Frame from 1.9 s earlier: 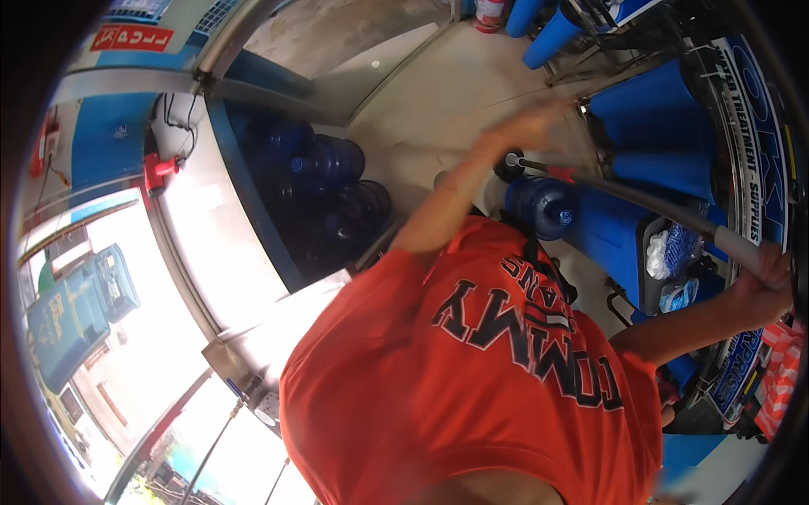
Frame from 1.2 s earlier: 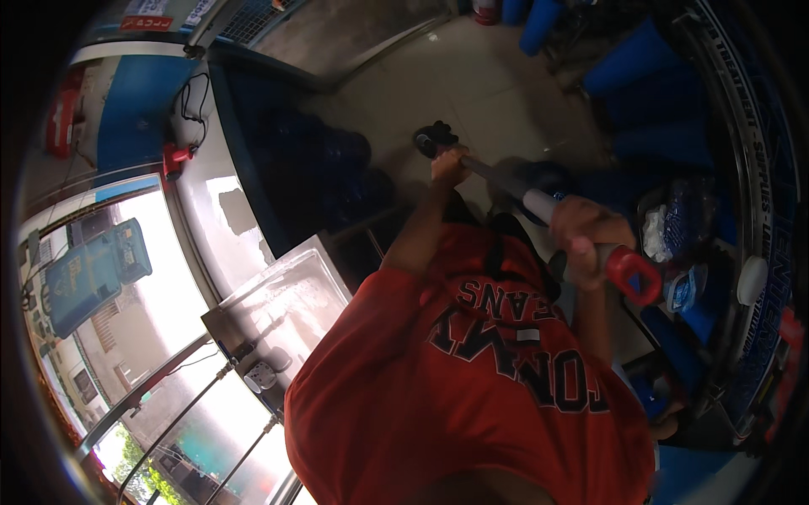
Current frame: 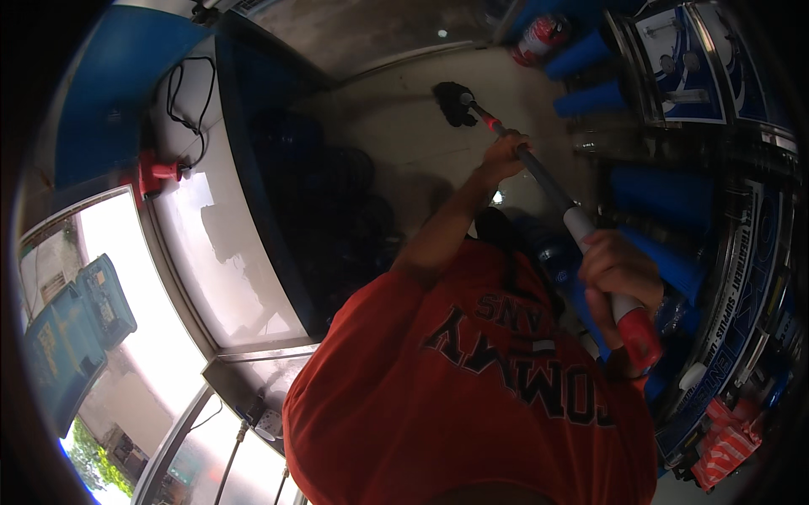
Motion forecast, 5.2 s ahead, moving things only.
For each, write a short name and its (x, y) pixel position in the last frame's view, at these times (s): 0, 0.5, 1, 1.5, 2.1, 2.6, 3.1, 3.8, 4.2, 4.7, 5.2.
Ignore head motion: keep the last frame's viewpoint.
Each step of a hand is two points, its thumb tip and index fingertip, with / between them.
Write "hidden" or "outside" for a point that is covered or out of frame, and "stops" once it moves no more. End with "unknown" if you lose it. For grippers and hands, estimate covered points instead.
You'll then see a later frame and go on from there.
mop with gray and red handle: (528, 160) (612, 114) (522, 64) (576, 77) (622, 162) (469, 124) (498, 66) (591, 6) (541, 10) (409, 15) (423, 65)
left hand: (528, 160)/(529, 153) (597, 129)/(592, 122) (481, 85)/(477, 80) (524, 102)/(522, 95) (604, 179)/(604, 168) (466, 142)/(461, 138) (479, 101)/(478, 90) (587, 38)/(581, 29) (548, 35)/(543, 33) (418, 24)/(417, 27) (434, 70)/(428, 72)
right hand: (572, 299)/(588, 290) (774, 217)/(757, 221) (688, 71)/(672, 81) (736, 101)/(721, 107) (786, 269)/(787, 242) (716, 128)/(684, 101) (679, 8)/(680, 36) unknown

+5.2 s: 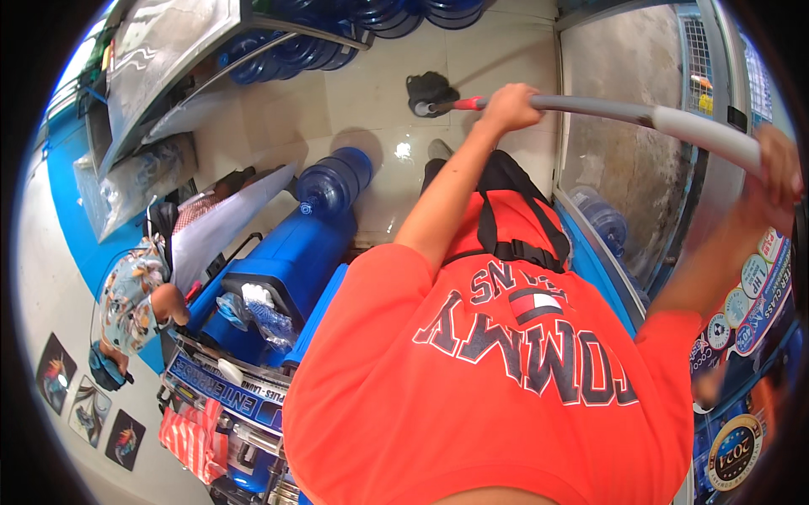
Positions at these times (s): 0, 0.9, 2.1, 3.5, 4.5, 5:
mop with gray and red handle: (550, 102) (382, 146) (444, 120) (392, 69) (529, 241) (463, 296)
left hand: (540, 110)/(541, 104) (409, 128)/(407, 131) (461, 107)/(464, 113) (388, 92)/(390, 89) (517, 230)/(524, 224) (447, 263)/(452, 257)

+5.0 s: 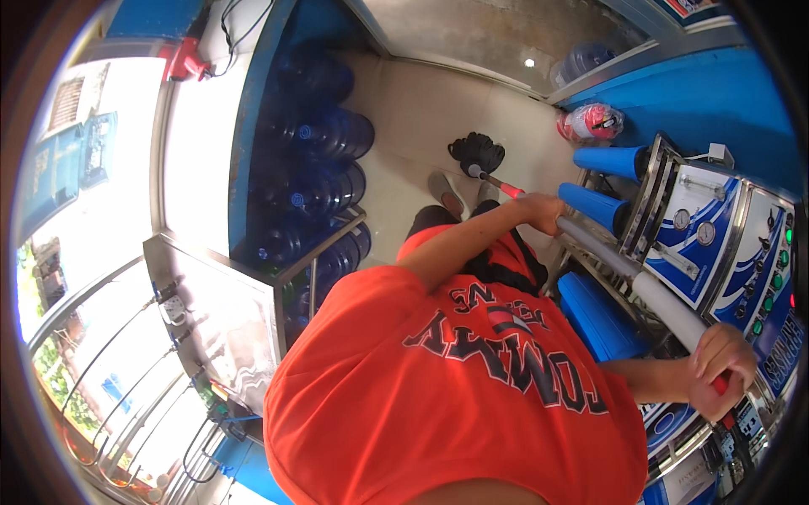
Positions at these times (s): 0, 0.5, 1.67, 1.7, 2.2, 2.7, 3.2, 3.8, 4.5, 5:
mop with gray and red handle: (571, 230) (486, 194) (560, 262) (562, 258) (513, 135) (509, 266) (540, 361) (588, 293) (585, 303) (594, 318)
clear plastic bag of blue seals: (525, 421) (525, 421) (525, 421) (525, 421) (525, 421) (525, 421) (525, 421) (534, 416) (532, 407) (527, 400)
left hand: (558, 233)/(556, 225) (453, 184)/(460, 173) (549, 262)/(551, 260) (551, 258)/(554, 255) (495, 140)/(491, 133) (480, 228)/(479, 221) (533, 313)/(535, 306) (565, 310)/(564, 294) (566, 317)/(563, 304) (573, 326)/(573, 317)
right hand: (722, 378)/(727, 359) (619, 324)/(584, 308) (609, 482)/(626, 463) (621, 476)/(638, 455) (708, 205)/(689, 184) (600, 427)/(599, 400) (563, 484)/(582, 455) (520, 416)/(520, 423) (526, 403)/(534, 415) (530, 408)/(532, 412)

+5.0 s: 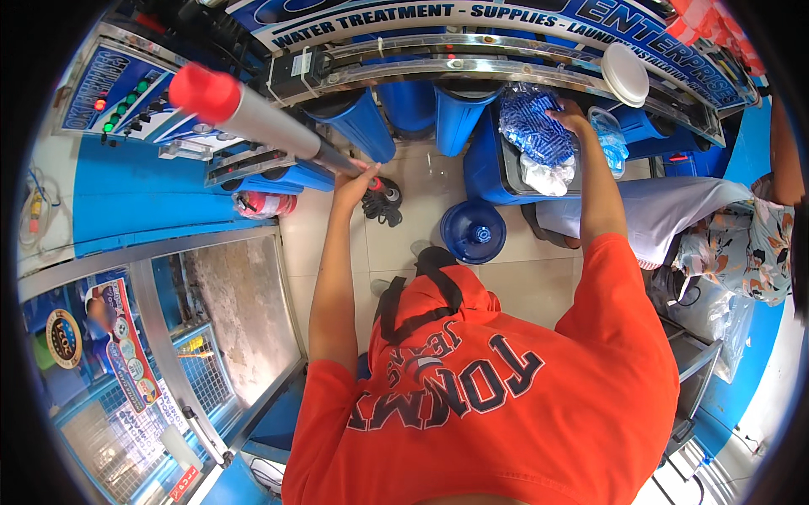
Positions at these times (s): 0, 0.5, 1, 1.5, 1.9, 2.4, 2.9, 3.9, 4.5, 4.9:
mop with gray and red handle: (339, 162) (354, 128) (384, 108) (434, 110) (431, 112) (497, 130) (503, 135) (503, 135) hidden hidden
clear plastic bag of blue seals: (533, 124) (542, 128) (559, 141) (561, 136) (563, 139) (563, 146) (559, 185) (290, 397) (345, 474) (357, 491)
small stack of blue printed seals: hidden hidden hidden hidden hidden hidden (585, 142) (250, 361) (283, 450) (300, 466)
left hand: (375, 164)/(365, 173) (379, 138)/(367, 139) (397, 113)/(389, 114) (441, 119)/(428, 119) (440, 122)/(426, 120) (494, 143)/(472, 122) (528, 155)/(518, 154) (296, 403)/(288, 390) (360, 476)/(355, 468) (366, 494)/(366, 489)
right hand: (544, 111)/(553, 101) (557, 108)/(567, 91) (575, 127)/(580, 119) (579, 119)/(590, 110) (585, 127)/(594, 116) (580, 128)/(592, 116) (584, 154)/(592, 144) (253, 365)/(247, 361) (286, 452)/(282, 452) (301, 468)/(301, 467)

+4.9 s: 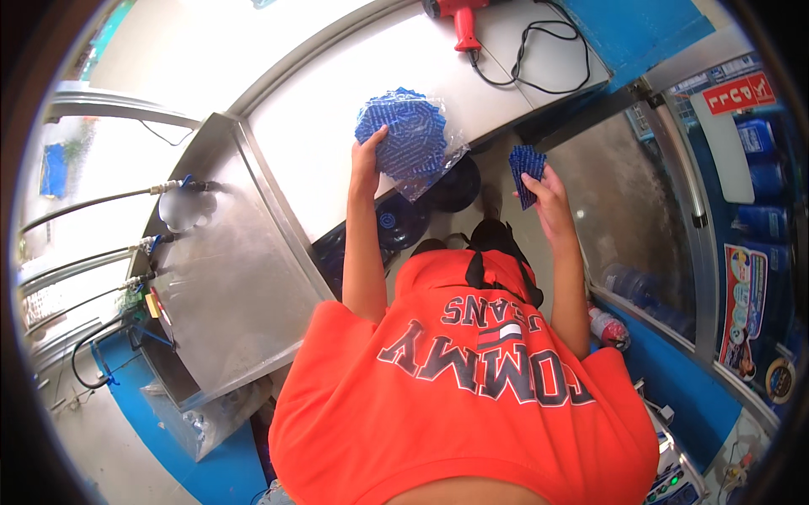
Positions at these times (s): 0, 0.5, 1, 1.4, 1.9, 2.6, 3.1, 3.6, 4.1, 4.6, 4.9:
clear plastic bag of blue seals: (403, 135) (424, 118) (425, 97) stops
small stack of blue printed seals: (526, 173) (487, 94) (441, 89) (443, 125) (438, 152) (445, 138) (439, 84) (440, 77) (538, 60) (549, 56) (549, 56)
left hand: (385, 129)/(387, 125) (389, 120)/(367, 122) (439, 121)/(426, 113) (429, 117)/(443, 109) (419, 132)/(433, 124) (427, 117)/(442, 115) (433, 76)/(441, 74) (458, 67)/(445, 61) (440, 78)/(435, 68) (390, 135)/(361, 135) (430, 143)/(377, 136)
right hand: (524, 175)/(522, 161) (484, 97)/(480, 97) (444, 111)/(446, 68) (446, 145)/(438, 92) (449, 164)/(396, 116) (458, 145)/(414, 101) (461, 73)/(454, 73) (459, 81)/(453, 85) (547, 68)/(547, 67) (485, 74)/(476, 70) (429, 99)/(419, 90)

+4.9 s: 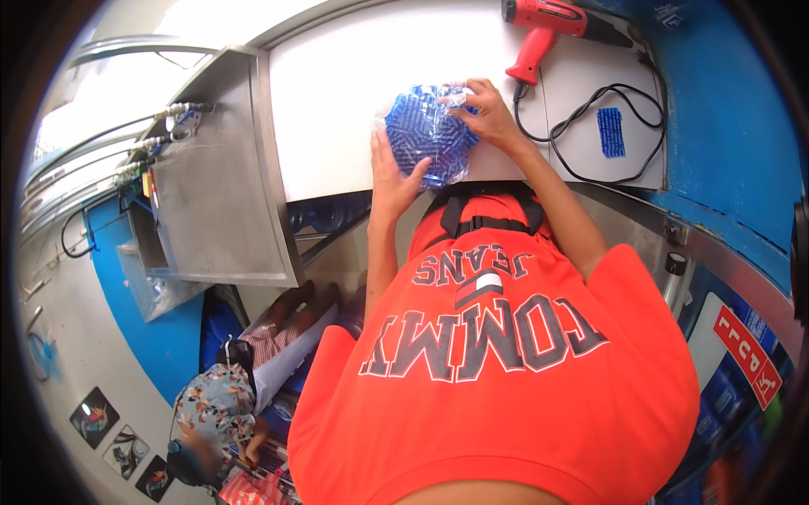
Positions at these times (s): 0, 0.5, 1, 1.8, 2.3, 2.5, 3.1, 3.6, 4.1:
right hand: (449, 113)/(444, 99) (447, 125)/(448, 102) (438, 119)/(434, 105) (416, 117)/(427, 106) (409, 129)/(421, 96) (423, 122)/(425, 97) (431, 114)/(440, 94) (467, 115)/(470, 103) (495, 118)/(497, 105)

